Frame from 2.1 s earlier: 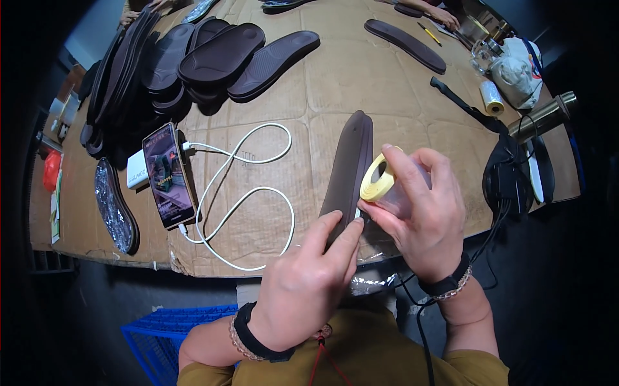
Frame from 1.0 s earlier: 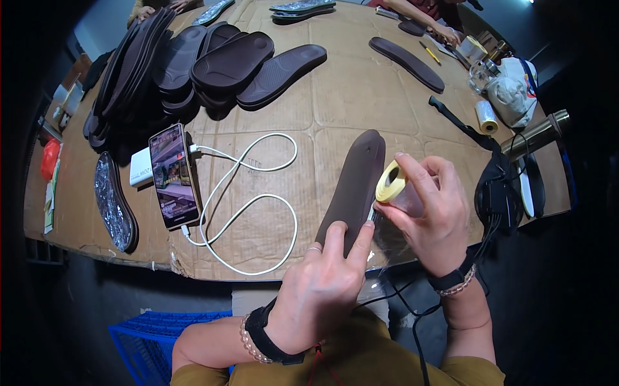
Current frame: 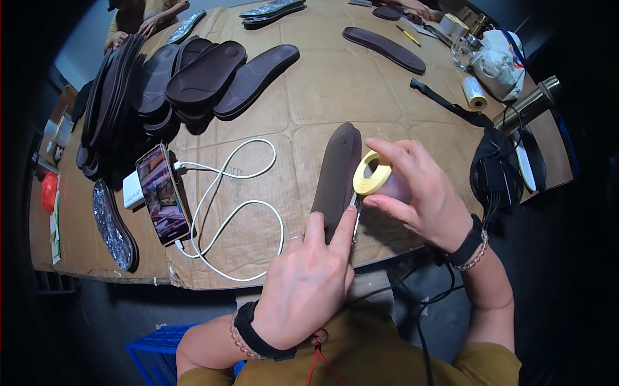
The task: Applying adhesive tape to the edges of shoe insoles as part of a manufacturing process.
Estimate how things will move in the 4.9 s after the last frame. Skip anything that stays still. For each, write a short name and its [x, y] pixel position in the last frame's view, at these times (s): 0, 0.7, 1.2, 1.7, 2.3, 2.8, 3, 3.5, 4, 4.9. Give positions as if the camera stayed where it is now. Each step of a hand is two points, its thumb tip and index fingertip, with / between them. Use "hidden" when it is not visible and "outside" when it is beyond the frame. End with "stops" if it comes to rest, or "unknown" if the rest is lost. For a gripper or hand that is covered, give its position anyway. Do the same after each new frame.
roll of yellow tape with clear film: [387, 180] [389, 162] [390, 162] [383, 157] [384, 158] [389, 141] [387, 140] [383, 139] [375, 138] [375, 139]
left hand: [337, 262]/[346, 211] [334, 274]/[349, 214] [337, 272]/[350, 214] [336, 262]/[344, 204] [338, 250]/[347, 190] [338, 256]/[350, 192] [340, 258]/[352, 191] [340, 255]/[351, 188] [333, 244]/[338, 177] [342, 176]/[341, 120]
right hand: [370, 201]/[372, 142] [370, 185]/[376, 135] [372, 185]/[377, 136] [365, 179]/[369, 134] [375, 172]/[371, 120] [367, 163]/[376, 107] [367, 161]/[378, 105] [364, 161]/[373, 106] [357, 158]/[365, 107] [359, 160]/[364, 107]

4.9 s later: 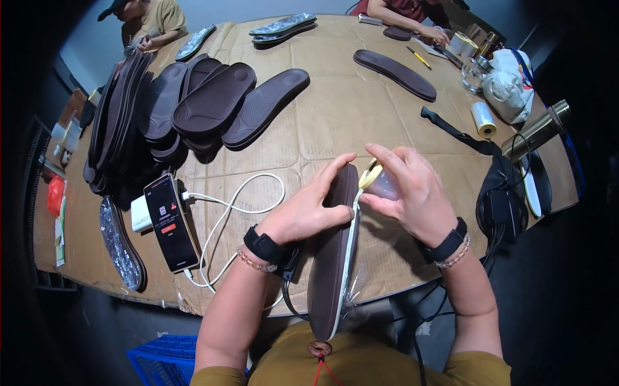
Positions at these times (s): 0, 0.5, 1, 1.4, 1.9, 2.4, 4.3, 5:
dark brown shoe insole: [334, 246] [334, 250] [335, 249] [336, 250] [335, 251] [335, 251] [332, 254] [331, 259]
roll of yellow tape with clear film: [383, 179] [385, 171] [383, 171] [389, 168] [387, 169] [385, 169] [380, 168] [383, 173]
left hand: [349, 215]/[350, 155] [350, 223]/[350, 160] [354, 223]/[348, 160] [354, 223]/[347, 159] [352, 226]/[348, 159] [353, 224]/[348, 158] [352, 208]/[347, 166] [353, 210]/[348, 178]
right hand: [367, 199]/[373, 147] [365, 194]/[374, 141] [365, 192]/[374, 143] stops

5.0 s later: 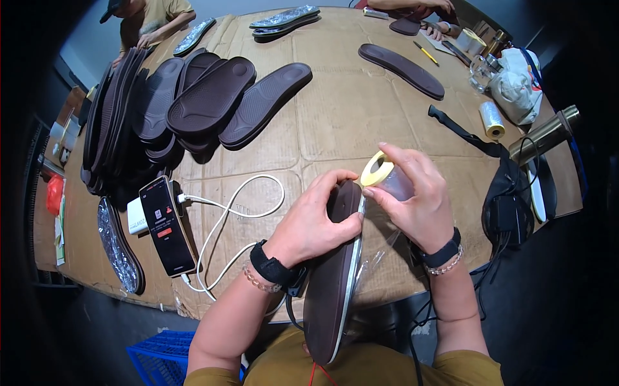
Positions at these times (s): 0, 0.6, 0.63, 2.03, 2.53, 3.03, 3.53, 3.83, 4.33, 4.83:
dark brown shoe insole: [333, 265] [334, 264] [334, 264] [344, 311] [340, 315] [344, 331] [344, 338] [344, 336] outside [417, 330]
roll of yellow tape with clear film: [389, 178] [387, 178] [388, 178] [448, 244] [436, 243] [425, 274] [434, 275] [424, 274] hidden [572, 227]
left hand: [357, 216]/[351, 181] [355, 217]/[351, 177] [355, 217]/[351, 177] [370, 307]/[367, 224] [365, 313]/[362, 231] [370, 332]/[365, 262] [366, 343]/[363, 276] [366, 343]/[361, 275] outside/[526, 373] [432, 348]/[511, 209]
right hand: [370, 192]/[384, 145] [370, 191]/[383, 147] [370, 191]/[383, 147] [403, 264]/[474, 200] [395, 265]/[457, 199] [382, 304]/[437, 221] [397, 296]/[452, 233] [389, 293]/[434, 230] unknown

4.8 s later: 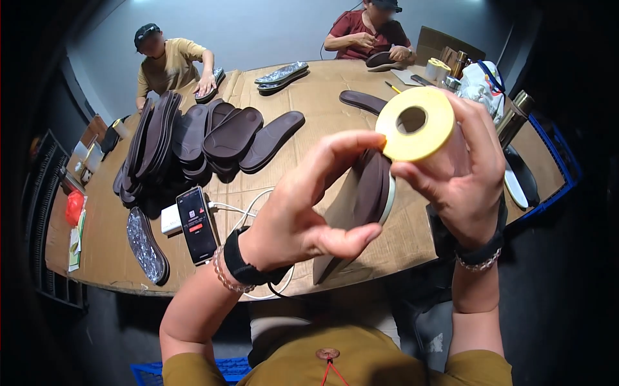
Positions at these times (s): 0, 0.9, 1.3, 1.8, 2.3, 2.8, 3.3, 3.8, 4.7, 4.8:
dark brown shoe insole: [353, 212] [342, 258] [347, 263] [342, 266] [337, 241] [328, 232] [320, 230] stops
roll of yellow tape with clear film: [425, 133] [420, 197] [414, 190] [399, 206] [401, 220] [386, 233] [384, 242] [380, 229] [387, 247] [391, 248]
left hand: [376, 238]/[375, 137] [363, 281]/[352, 208] [366, 286]/[360, 212] [364, 297]/[345, 216] [364, 298]/[356, 220] [359, 286]/[345, 221] [345, 284]/[334, 224] [346, 287]/[337, 228] [338, 291]/[331, 238] [339, 291]/[330, 235]
right hand: [382, 169]/[434, 89] [377, 258]/[431, 146] [379, 232]/[427, 145] [371, 242]/[408, 160] [371, 252]/[415, 179] [359, 265]/[390, 194] [363, 275]/[388, 204] [371, 252]/[384, 195] [354, 275]/[398, 217] [357, 276]/[407, 221]

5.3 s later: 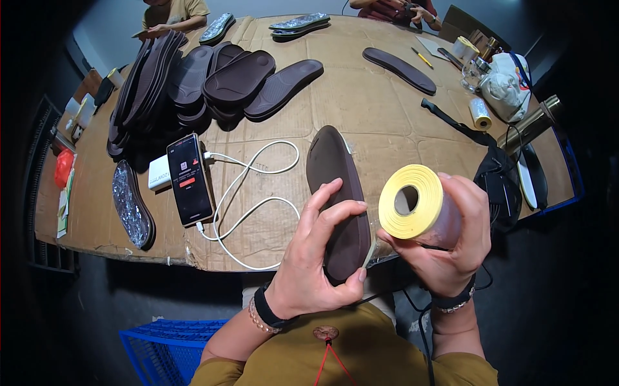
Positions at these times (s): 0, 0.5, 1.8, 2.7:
dark brown shoe insole: [339, 197] [336, 200] [330, 202] [325, 202]
roll of yellow tape with clear film: [421, 207] [399, 211] [385, 208] [368, 230]
left hand: [360, 274]/[359, 205] [357, 273]/[355, 214] [343, 274]/[342, 220] [334, 271]/[324, 209]
right hand: [384, 230]/[439, 176] [371, 235]/[414, 179] [371, 227]/[398, 181] [349, 251]/[376, 200]

